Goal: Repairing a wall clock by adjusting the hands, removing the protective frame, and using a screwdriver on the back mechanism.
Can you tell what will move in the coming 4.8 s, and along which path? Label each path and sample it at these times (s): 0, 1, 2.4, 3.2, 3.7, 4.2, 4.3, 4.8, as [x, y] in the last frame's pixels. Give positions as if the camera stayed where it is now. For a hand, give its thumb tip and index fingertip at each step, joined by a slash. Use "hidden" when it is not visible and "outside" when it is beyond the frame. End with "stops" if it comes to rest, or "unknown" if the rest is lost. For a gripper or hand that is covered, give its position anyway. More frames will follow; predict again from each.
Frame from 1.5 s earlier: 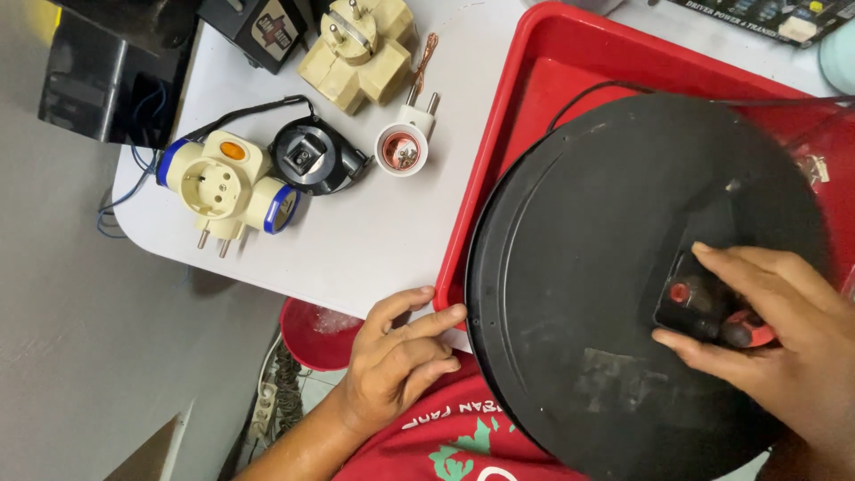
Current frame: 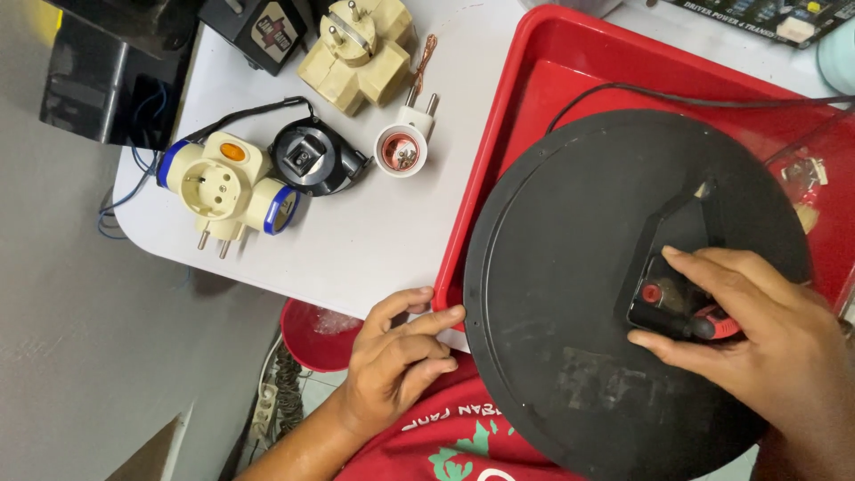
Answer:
round black wall clock: [639, 294] [640, 314] [658, 330] [647, 338] [649, 346] [649, 350] stops
red and black screwdriver: [716, 326] [700, 320] [703, 322] [772, 321] [677, 325] [580, 297] [578, 302] [561, 335]
left hand: [444, 361]/[448, 356] [470, 331]/[476, 323] [496, 367]/[479, 339] [514, 370]/[506, 290] [514, 371]/[505, 291] [514, 374]/[506, 295] stops
right hand: [635, 326]/[670, 252] [629, 330]/[663, 251] [627, 329]/[666, 257] [710, 326]/[748, 241] [700, 328]/[685, 268] [588, 291]/[579, 264] [585, 294]/[578, 267] [555, 347]/[543, 274]

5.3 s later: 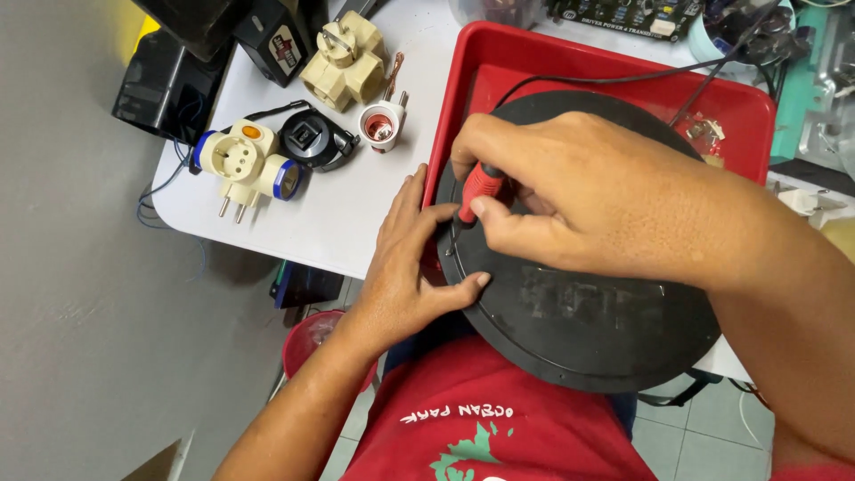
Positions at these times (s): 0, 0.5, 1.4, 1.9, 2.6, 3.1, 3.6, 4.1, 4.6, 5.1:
right hand: [486, 209]/[485, 189] [484, 193]/[461, 166] [450, 176]/[505, 172] [443, 204]/[505, 166] [427, 197]/[503, 174] [428, 202]/[489, 168] [458, 208]/[495, 181] [443, 214]/[499, 176] [469, 201]/[496, 186] [454, 237]/[481, 211]

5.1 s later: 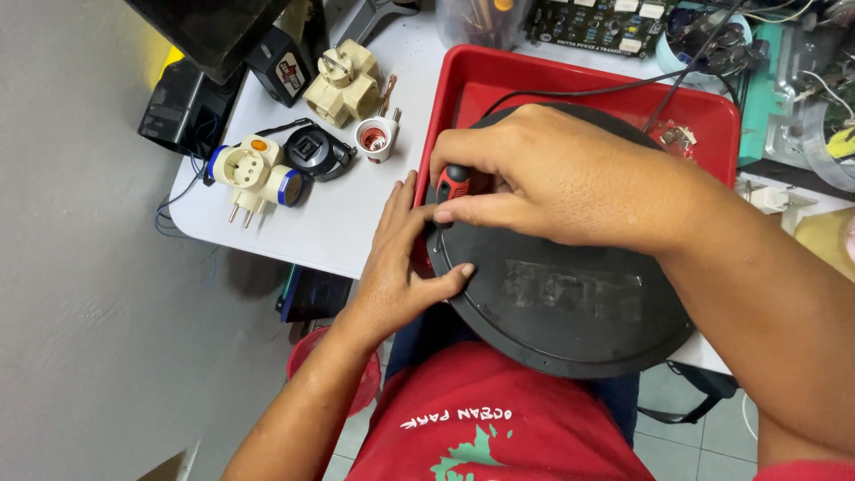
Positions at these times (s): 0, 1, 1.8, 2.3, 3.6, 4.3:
round black wall clock: [564, 240] [584, 246] [568, 246] [592, 226] [626, 234] [652, 269]
red and black screwdriver: [450, 191] [813, 316] [676, 387] [703, 379] [854, 249] [726, 97]
left hand: [470, 268]/[455, 214] [477, 221]/[459, 165] [509, 118]/[484, 125] [467, 135]/[465, 128] [445, 270]/[455, 239] [541, 392]/[561, 396]
right hand: [435, 219]/[459, 197] [768, 287]/[755, 288] [650, 358]/[649, 375] [683, 356]/[694, 381] [808, 226]/[823, 181] [677, 147]/[674, 128]

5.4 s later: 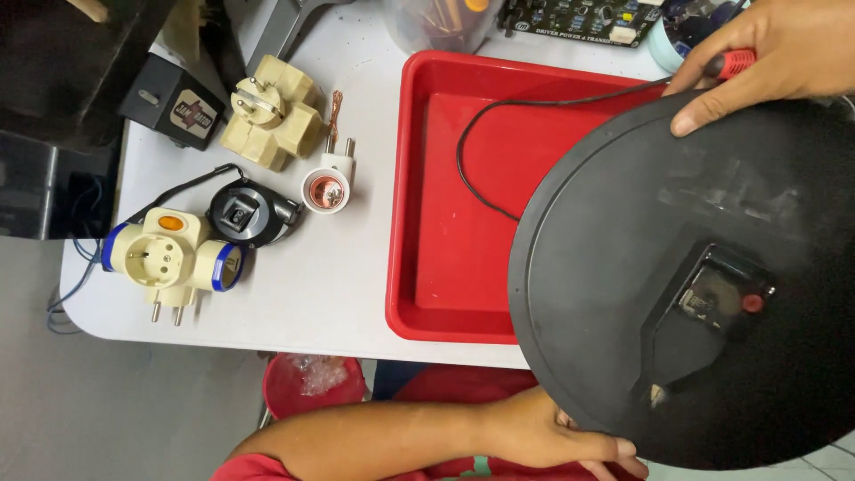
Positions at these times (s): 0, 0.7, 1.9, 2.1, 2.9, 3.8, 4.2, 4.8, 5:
round black wall clock: [695, 278] [641, 275] [644, 272] [645, 271] [643, 276] stops
red and black screwdriver: [724, 65] [663, 92] [750, 287] [750, 286] [744, 289] [733, 298] stops
white plug-in lamp socket adapter: [329, 184] [329, 184] [329, 184] [329, 184] [329, 184] [329, 184] [329, 184] [348, 179] [354, 179]
left hand: [630, 451]/[638, 462] [594, 432]/[602, 424] [571, 440]/[559, 413] [574, 439]/[563, 416] [533, 355]/[533, 375] [348, 251]/[349, 240] [279, 203]/[308, 221] [296, 176]/[305, 176] [318, 176]/[309, 191]
right hand: [677, 130]/[667, 102] [616, 144]/[609, 119] [633, 389]/[617, 311] [636, 387]/[619, 315] [632, 392]/[610, 325] [625, 381]/[613, 309] stops

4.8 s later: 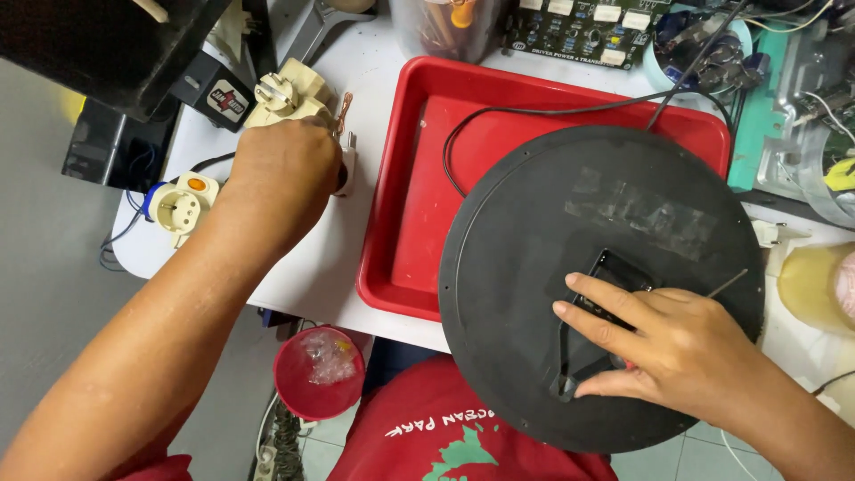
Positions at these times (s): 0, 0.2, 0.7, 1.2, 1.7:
white plug-in lamp socket adapter: [347, 168] [352, 168] [364, 164] [355, 160] [358, 134]
left hand: [303, 160]/[313, 162] [322, 162]/[313, 175] [344, 172]/[336, 179] [350, 181]/[353, 143] [345, 171]/[342, 132]

